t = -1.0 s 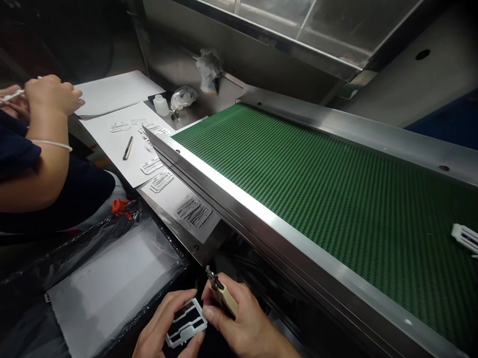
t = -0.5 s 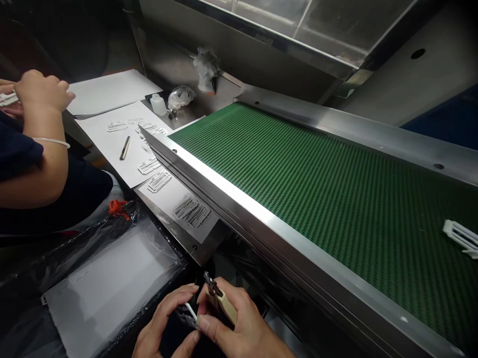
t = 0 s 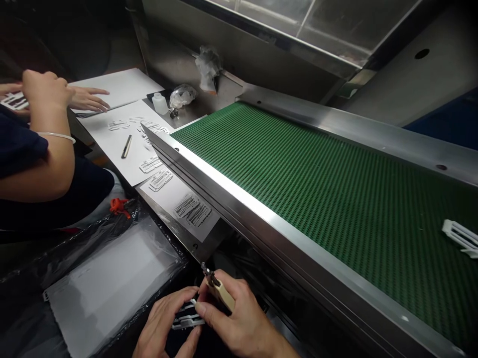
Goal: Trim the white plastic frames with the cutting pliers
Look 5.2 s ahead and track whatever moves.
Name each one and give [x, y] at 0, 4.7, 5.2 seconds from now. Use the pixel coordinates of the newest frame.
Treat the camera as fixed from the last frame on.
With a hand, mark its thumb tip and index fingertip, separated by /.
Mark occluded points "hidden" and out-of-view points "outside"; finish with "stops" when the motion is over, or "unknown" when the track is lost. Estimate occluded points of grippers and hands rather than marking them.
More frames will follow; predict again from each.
white slotted plastic frame: [187, 316] hidden [200, 353]
cutting pliers with cream handles: [218, 287] [215, 314] [217, 305]
right hand: [201, 306]/[203, 304] [221, 322]/[208, 310] [201, 331]/[205, 326]

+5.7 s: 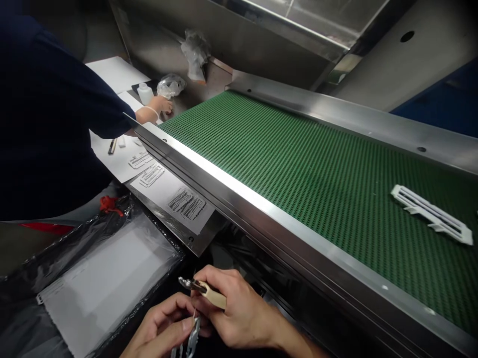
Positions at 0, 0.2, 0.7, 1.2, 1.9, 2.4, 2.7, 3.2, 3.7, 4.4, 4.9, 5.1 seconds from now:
white slotted plastic frame: [189, 342] [185, 344] [180, 350] [177, 353] outside outside [187, 338] stops
cutting pliers with cream handles: [205, 292] [200, 298] [215, 312] [213, 333] [210, 334] [213, 334] [236, 295] [225, 310] [225, 312] [227, 311] [223, 312] [223, 313]
right hand: [201, 309]/[195, 301] [204, 311]/[194, 302] [211, 331]/[210, 312] [226, 348]/[216, 312] [223, 353]/[216, 299] [231, 340]/[229, 327] [232, 307]/[239, 313] [242, 326]/[228, 299] [242, 329]/[232, 310] [238, 322]/[242, 318] [239, 330]/[230, 311] [237, 326]/[233, 314]

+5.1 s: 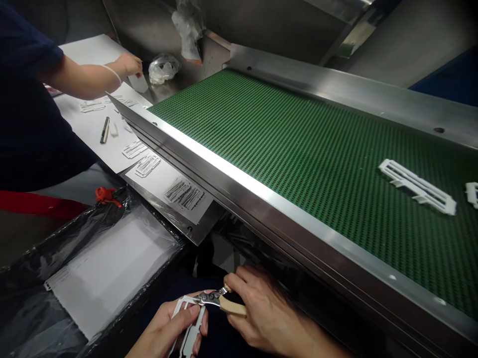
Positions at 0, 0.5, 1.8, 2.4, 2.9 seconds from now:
white slotted plastic frame: [186, 327] [186, 328] [185, 329] [191, 323] [200, 320]
cutting pliers with cream handles: [222, 300] [227, 296] [221, 283] [222, 272] [217, 285]
left hand: [201, 298]/[212, 319] [200, 295]/[208, 325] [193, 279]/[213, 308] [203, 317]/[209, 277] [205, 319]/[201, 275]
right hand: [236, 313]/[232, 301] [236, 306]/[235, 303] [211, 293]/[221, 292] [209, 277]/[213, 281] [204, 294]/[208, 293]

